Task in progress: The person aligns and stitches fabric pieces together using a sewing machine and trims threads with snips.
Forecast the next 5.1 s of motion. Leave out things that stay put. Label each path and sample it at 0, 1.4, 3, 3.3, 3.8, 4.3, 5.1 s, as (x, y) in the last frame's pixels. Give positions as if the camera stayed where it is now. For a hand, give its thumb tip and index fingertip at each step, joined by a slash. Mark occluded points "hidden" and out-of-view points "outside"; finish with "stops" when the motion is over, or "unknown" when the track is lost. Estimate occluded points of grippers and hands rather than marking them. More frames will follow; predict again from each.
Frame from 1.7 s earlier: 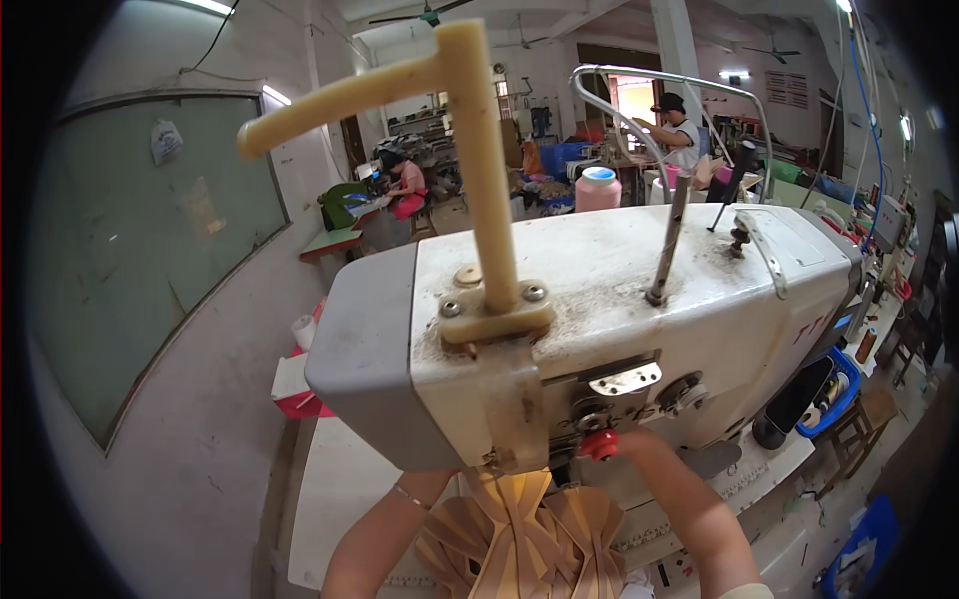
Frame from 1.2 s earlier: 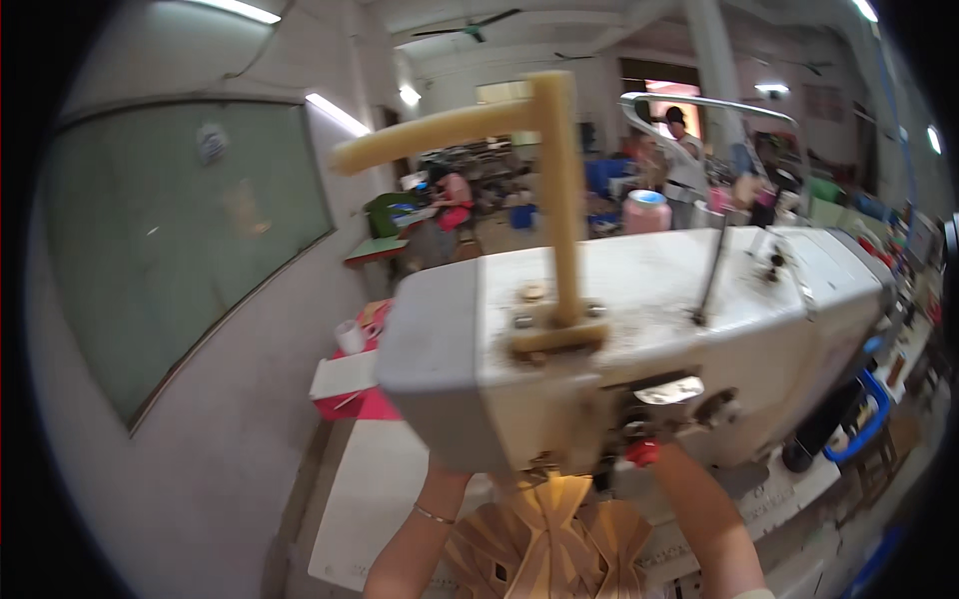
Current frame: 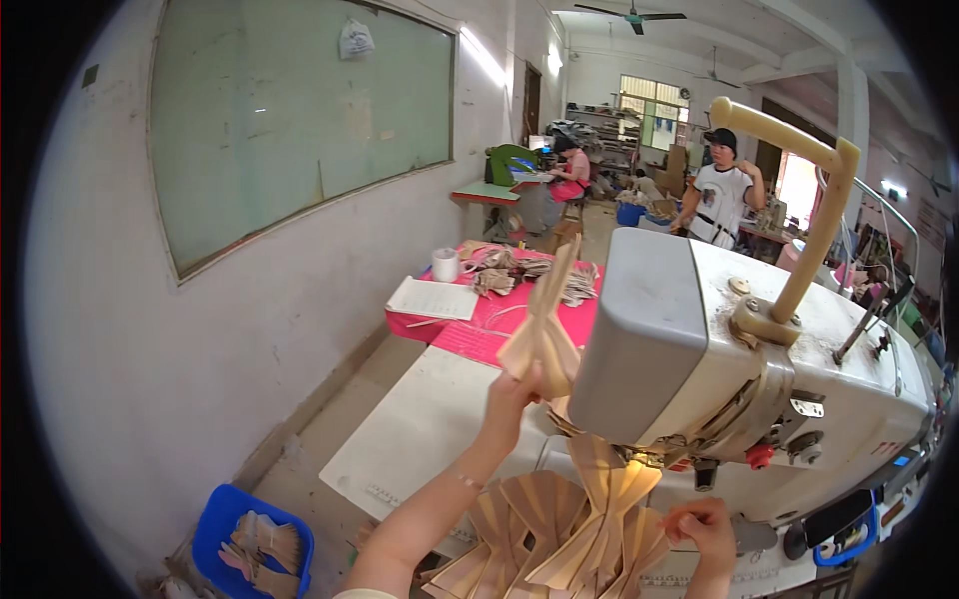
red thread snips: (677, 520) hidden (664, 515) (691, 485) hidden hidden (671, 503)
tan striped bow-shaped fabric piece: (611, 512) (621, 504) (622, 466) (613, 463) (590, 467) (581, 462) (603, 534)
left hand: (535, 372)/(535, 371) (606, 517)/(582, 529) (621, 429)/(621, 426) (614, 440)/(617, 435) (602, 469)/(602, 481) (599, 467)/(597, 484) (573, 552)/(574, 546)
right hand: (683, 516)/(669, 531) (683, 473)/(678, 463) (644, 502)/(628, 517) (672, 478)/(669, 482) (687, 468)/(683, 475) (684, 468)/(687, 474) (648, 490)/(642, 512)

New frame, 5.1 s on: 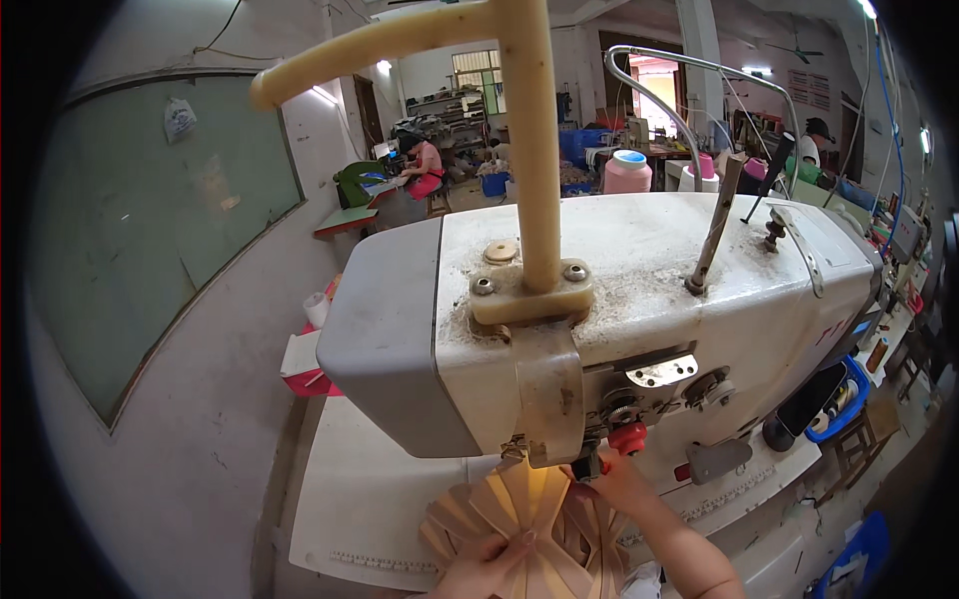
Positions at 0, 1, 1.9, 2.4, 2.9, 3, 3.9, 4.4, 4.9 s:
red thread snips: (604, 467) hidden (602, 480) (598, 492) (539, 554) (545, 553) (585, 529) (582, 518) (623, 438)
tan striped bow-shaped fabric piece: (527, 532) (536, 498) (527, 481) (532, 468) hidden hidden hidden hidden (480, 379)
tan striped bow-shaped fabric piece: hidden hidden hidden hidden (493, 535) (497, 540) (538, 532) (534, 522) (538, 504)
left hand: (522, 550)/(525, 542) (537, 495)/(521, 514) (518, 505)/(519, 518) (505, 462)/(509, 469) (468, 487)/(465, 466) (465, 508)/(457, 484) (509, 466)/(511, 449) (495, 443)/(500, 434) (511, 403)/(525, 396)
right hand: (572, 463)/(578, 486) (591, 439)/(592, 447) (580, 480)/(588, 495) (571, 499)/(573, 510) (517, 567)/(526, 531) (520, 568)/(529, 530) (549, 530)/(575, 551) (551, 519)/(565, 534) (615, 422)/(621, 431)

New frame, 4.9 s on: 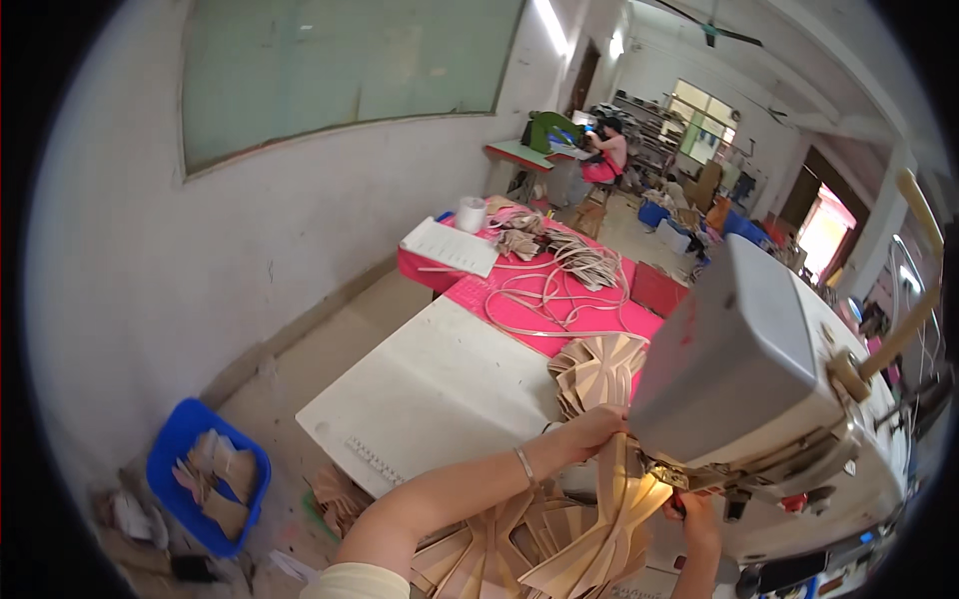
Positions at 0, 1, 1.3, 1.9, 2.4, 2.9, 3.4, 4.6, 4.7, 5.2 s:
red thread snips: (676, 506) hidden hidden (673, 504) hidden hidden hidden hidden hidden (639, 529)
tan striped bow-shaped fabric piece: (614, 521) (614, 521) (614, 521) (614, 521) (610, 524) (607, 530) (624, 521) (635, 498) (632, 499) (631, 492)
long beige ribbon strip: (539, 307) (539, 307) (536, 322) (521, 311) (597, 349) stops
left hand: (642, 423)/(650, 424) (568, 351)/(558, 331) (513, 349)/(509, 330) (474, 324)/(464, 314) (545, 417)/(544, 435) (604, 525)/(574, 542) (624, 495)/(593, 517) (624, 496)/(610, 495) (621, 502)/(608, 497) (608, 511)/(584, 507)
right hand: (682, 489)/(676, 499) (677, 447)/(664, 443) (665, 472)/(653, 466) (691, 482)/(673, 482) (654, 497)/(651, 509) (641, 498)/(634, 508) (657, 499)/(646, 510) (695, 490)/(687, 491) (690, 493)/(682, 494) (614, 521)/(606, 539)

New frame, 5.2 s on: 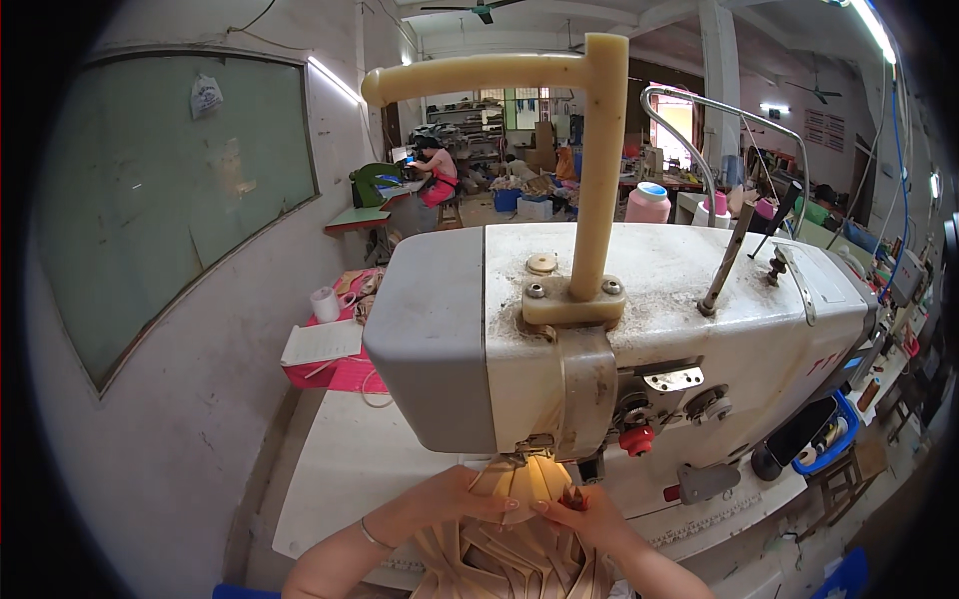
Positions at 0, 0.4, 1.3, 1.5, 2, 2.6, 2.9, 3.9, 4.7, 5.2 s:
red thread snips: (574, 500) (577, 492) hidden hidden hidden (602, 473) (593, 477) (598, 491) hidden hidden
tan striped bow-shaped fabric piece: (521, 479) (520, 471) (483, 476) (469, 474) (477, 472) (466, 506) (511, 547) (512, 549) (520, 549) (523, 547)
left hand: (513, 504)/(502, 508) (507, 465)/(514, 446) (510, 473)/(517, 483) (512, 464)/(521, 477) (502, 473)/(509, 493) (472, 508)/(472, 485) (487, 546)/(475, 521) (514, 495)/(513, 488) (512, 495)/(514, 486) (502, 518)/(514, 515)
right hand: (539, 506)/(551, 523) (542, 493)/(538, 503) (599, 444)/(589, 447) (599, 443)/(589, 449) (598, 445)/(599, 450) (580, 462)/(574, 482) (569, 473)/(566, 491) (565, 491)/(560, 496) (585, 461)/(597, 450) (562, 491)/(562, 503)

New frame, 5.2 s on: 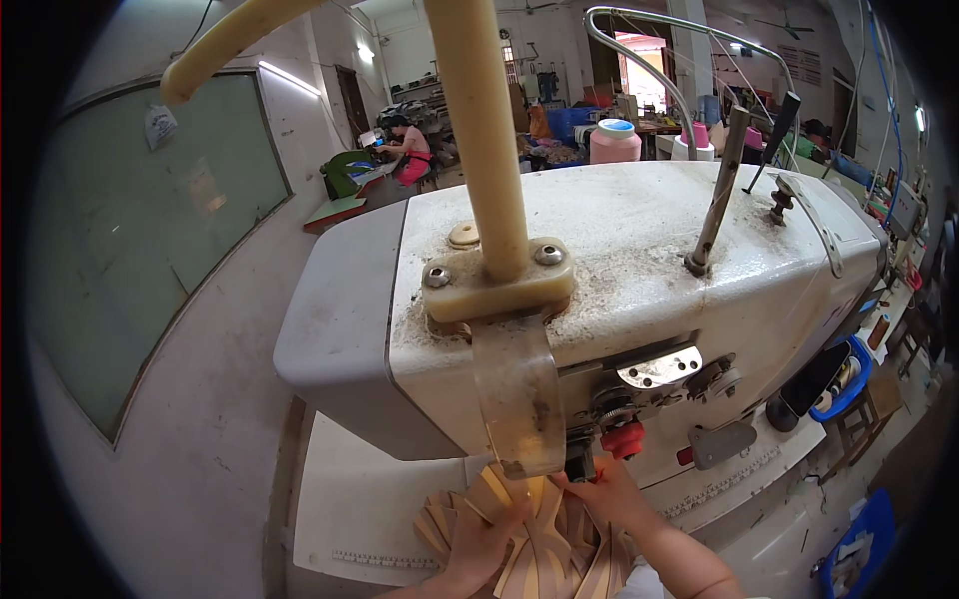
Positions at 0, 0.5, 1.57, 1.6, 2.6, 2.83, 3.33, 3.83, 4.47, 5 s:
red thread snips: hidden (606, 466) hidden hidden (617, 466) (627, 477) (664, 473) (634, 460) (586, 549) (594, 558)
tan striped bow-shaped fabric piece: (533, 532) (536, 516) (530, 485) (531, 486) (517, 459) (504, 458) hidden hidden hidden hidden
tan striped bow-shaped fabric piece: hidden hidden hidden hidden hidden hidden (612, 531) (569, 534) (486, 546) (499, 547)
left hand: (508, 504)/(521, 499) (532, 532)/(533, 521) (520, 478)/(523, 479) (519, 477)/(521, 478) (497, 452)/(505, 453) (492, 422)/(500, 423) (535, 519)/(536, 504) (585, 542)/(593, 539) (472, 549)/(483, 532) (426, 517)/(422, 501)
right hand: (565, 471)/(567, 483) (577, 463)/(573, 481) (591, 438)/(605, 403) (591, 438)/(605, 404) (591, 466)/(584, 480) (605, 481)/(608, 476) (635, 490)/(647, 478) (606, 475)/(600, 470) (539, 565)/(540, 552) (545, 571)/(553, 543)

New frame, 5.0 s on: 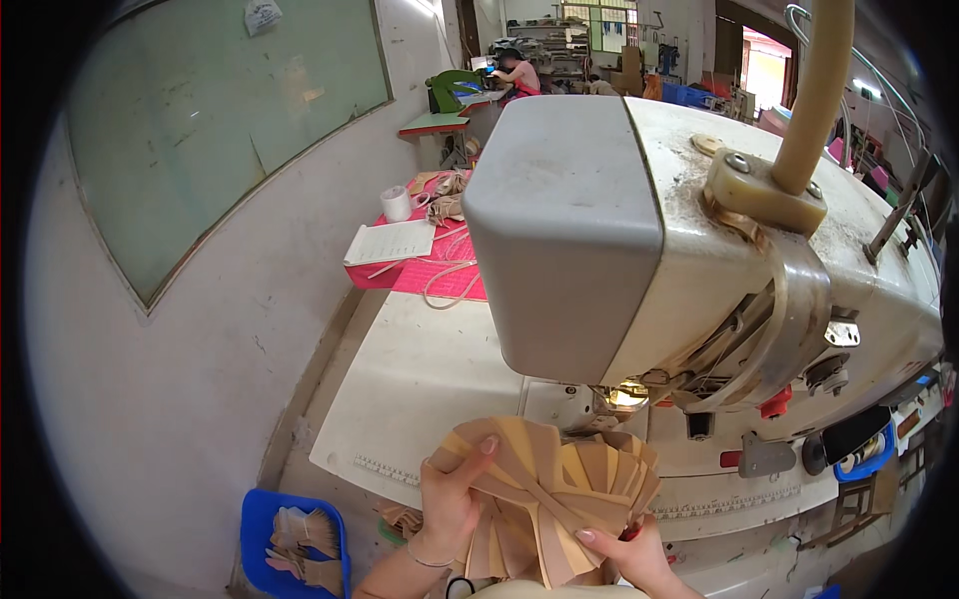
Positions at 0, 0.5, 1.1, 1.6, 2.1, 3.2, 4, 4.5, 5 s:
red thread snips: (631, 532) (639, 562) (628, 559) (630, 558) (632, 546) hidden hidden hidden hidden
tan striped bow-shaped fabric piece: (536, 494) (600, 497) (595, 488) (600, 482) (601, 475) (594, 461) (594, 461) (594, 461) (602, 465)
left hand: (489, 445)/(487, 427) (574, 426)/(572, 432) (579, 411)/(577, 417) (586, 411)/(581, 416) (580, 397)/(577, 394) unknown
right hand: (583, 532)/(594, 505) (603, 558)/(606, 563) (588, 560)/(592, 569) (591, 558)/(599, 574) (592, 547)/(595, 562) (631, 376)/(640, 384) (631, 355)/(634, 359) (670, 408)/(666, 400) (647, 425)/(641, 409)

